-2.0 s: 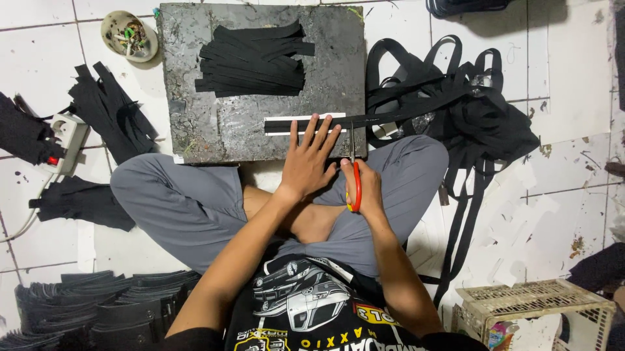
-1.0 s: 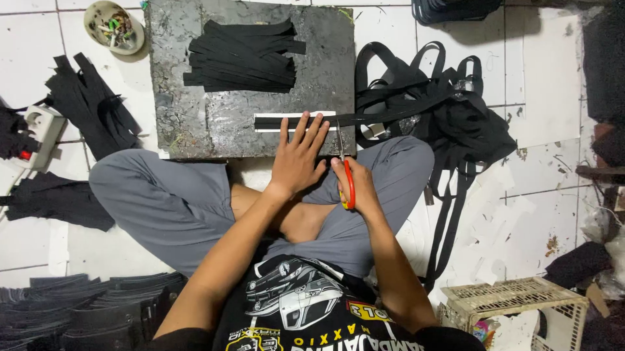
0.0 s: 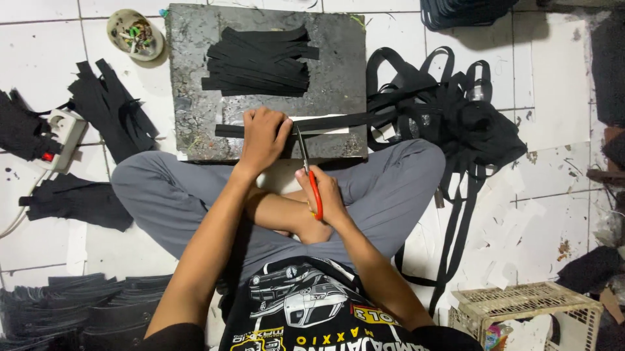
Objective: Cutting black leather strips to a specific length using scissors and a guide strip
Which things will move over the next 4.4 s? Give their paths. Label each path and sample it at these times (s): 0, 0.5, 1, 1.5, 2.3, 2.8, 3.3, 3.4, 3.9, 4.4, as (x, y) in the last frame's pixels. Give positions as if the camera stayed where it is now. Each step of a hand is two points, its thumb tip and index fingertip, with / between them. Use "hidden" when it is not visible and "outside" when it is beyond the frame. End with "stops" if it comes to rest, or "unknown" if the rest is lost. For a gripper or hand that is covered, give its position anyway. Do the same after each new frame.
red and yellow scissors: (311, 179) (305, 172) (304, 169) (303, 170) (305, 170) (303, 169) (338, 182) (349, 179) (362, 177) (363, 174)
long black strip: (337, 122) (334, 122) (335, 123) (336, 125) (338, 124) (350, 119) stops
short black strip piece: hidden hidden hidden hidden hidden (251, 132) (266, 83) (273, 81) hidden hidden
left hand: (292, 121)/(288, 124) (286, 124)/(283, 130) (285, 122)/(282, 129) (286, 122)/(282, 130) (289, 123)/(284, 130) (287, 122)/(284, 127) (293, 74)/(283, 74) (305, 73)/(297, 73) (301, 124)/(289, 101) (310, 135)/(306, 114)
right hand: (301, 171)/(300, 177) (295, 164)/(294, 173) (294, 160)/(293, 171) (296, 161)/(294, 173) (297, 159)/(297, 173) (294, 157)/(296, 172) (331, 173)/(329, 185) (342, 168)/(337, 180) (354, 162)/(349, 171) (357, 161)/(351, 169)

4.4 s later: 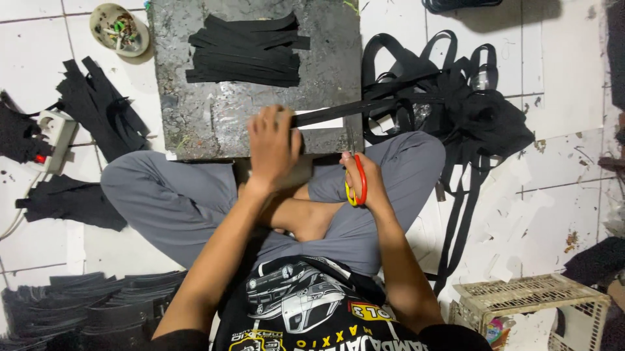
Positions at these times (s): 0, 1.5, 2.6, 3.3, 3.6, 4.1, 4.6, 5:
red and yellow scissors: (354, 171) (351, 168) (352, 167) (353, 168) (351, 167) (336, 174) (298, 172) (297, 166)
long black strip: (347, 109) (352, 117) (353, 115) (353, 115) (351, 115) (343, 115) (330, 113) (334, 116)
left hand: (299, 131)/(293, 110) (335, 140)/(331, 113) (335, 140)/(330, 111) (334, 140)/(330, 111) (334, 140)/(330, 111) (315, 122)/(311, 97) (277, 118)/(273, 124) (273, 120)/(271, 126)
right hand: (347, 157)/(342, 165) (340, 159)/(342, 174) (342, 158)/(340, 169) (342, 157)/(341, 169) (341, 156)/(342, 172) (328, 161)/(327, 170) (288, 164)/(288, 171) (289, 155)/(285, 164)

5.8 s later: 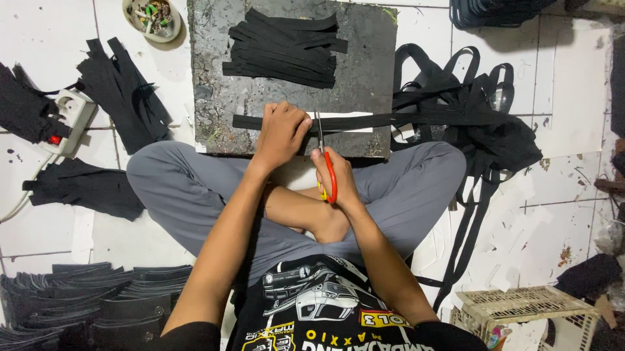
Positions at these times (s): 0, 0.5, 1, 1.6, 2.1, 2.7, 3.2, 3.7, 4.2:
red and yellow scissors: (325, 165) (325, 165) (325, 164) (356, 178) (380, 176) stops
long black strip: (355, 122) (357, 122) (370, 116) (370, 116) (370, 116) (379, 117) (382, 118) stops
short black strip piece: hidden hidden (274, 122) (280, 105) hidden hidden hidden hidden hidden
left hand: (311, 119)/(307, 125) (311, 120)/(307, 126) (311, 119)/(306, 126) (317, 100)/(309, 101) (336, 98)/(335, 78) (343, 155)/(343, 127) (337, 154)/(338, 129) (307, 131)/(306, 107) (306, 133)/(306, 104)
right hand: (318, 153)/(313, 164) (318, 152)/(314, 165) (320, 151)/(316, 164) (349, 168)/(346, 179) (374, 160)/(367, 171) (376, 164)/(368, 173) (376, 165)/(370, 178) (376, 162)/(369, 170) (374, 160)/(367, 169)

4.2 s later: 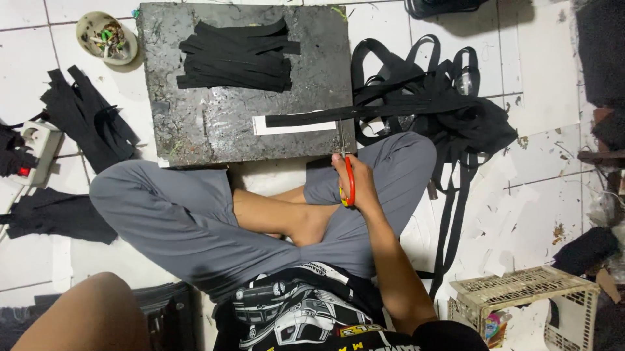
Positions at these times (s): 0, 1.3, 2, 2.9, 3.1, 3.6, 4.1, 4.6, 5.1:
red and yellow scissors: (347, 171) (351, 174) (346, 173) (345, 173) (346, 173) (346, 173) (346, 172) (344, 172) (290, 175)
long black strip: (342, 114) (342, 114) (349, 121) (345, 121) (346, 122) (345, 120) (345, 120) (344, 119) (314, 111)
left hand: (229, 134)/(227, 106) (306, 178)/(303, 133) (330, 157)/(328, 127) (328, 157)/(327, 126) (328, 156)/(327, 126) (327, 157)/(324, 126) (326, 157)/(323, 126) (323, 153)/(317, 121) (267, 116)/(263, 123)
right hand: (336, 157)/(333, 168) (340, 163)/(340, 176) (335, 164)/(335, 173) (335, 164)/(334, 173) (334, 164)/(335, 173) (335, 163)/(336, 170) (335, 164)/(335, 171) (334, 158)/(334, 165) (279, 163)/(278, 169)

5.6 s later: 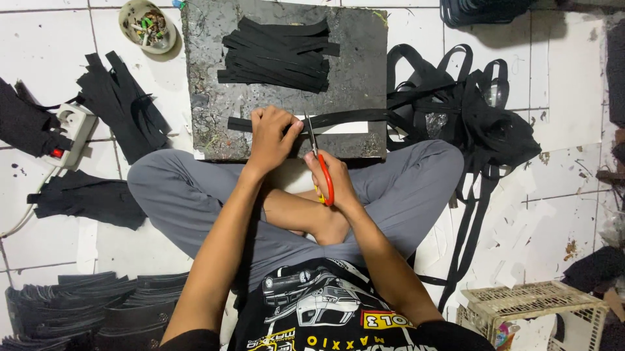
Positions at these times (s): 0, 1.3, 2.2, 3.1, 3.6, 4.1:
red and yellow scissors: (319, 167) (319, 165) (379, 172) (382, 172) stops
long black strip: (348, 116) (349, 119) (371, 114) (384, 123) stops
short black strip piece: hidden (267, 125) (286, 78) hidden hidden hidden
left hand: (304, 122)/(298, 129) (303, 122)/(299, 129) (323, 90)/(319, 60) (352, 154)/(349, 126) (371, 153)/(369, 119) (370, 153)/(369, 120)
right hand: (310, 156)/(310, 171) (312, 153)/(313, 170) (373, 151)/(365, 168) (372, 161)/(370, 175) stops

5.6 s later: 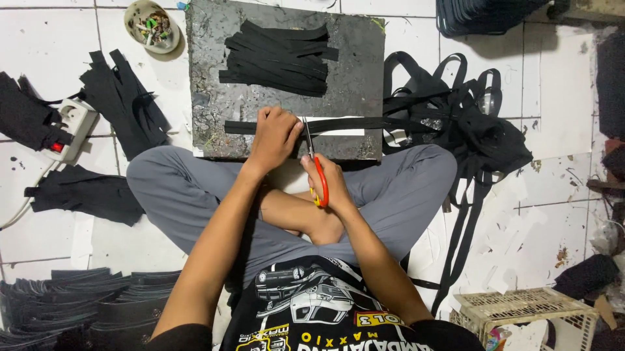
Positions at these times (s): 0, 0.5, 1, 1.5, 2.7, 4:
red and yellow scissors: (315, 170) (315, 167) (314, 167) (314, 167) (363, 181) (373, 179)
long black strip: (347, 123) (345, 122) (346, 125) (352, 121) (376, 129) (376, 129)
short black strip piece: hidden hidden hidden (263, 128) (283, 88) (283, 88)
left hand: (302, 123)/(298, 130) (300, 122)/(298, 128) (301, 123)/(298, 129) (300, 123)/(297, 128) (355, 160)/(354, 132) (344, 159)/(341, 133)
right hand: (307, 158)/(306, 172) (307, 156)/(306, 170) (309, 153)/(304, 165) (308, 152)/(304, 165) (356, 169)/(351, 179) (366, 166)/(364, 183)

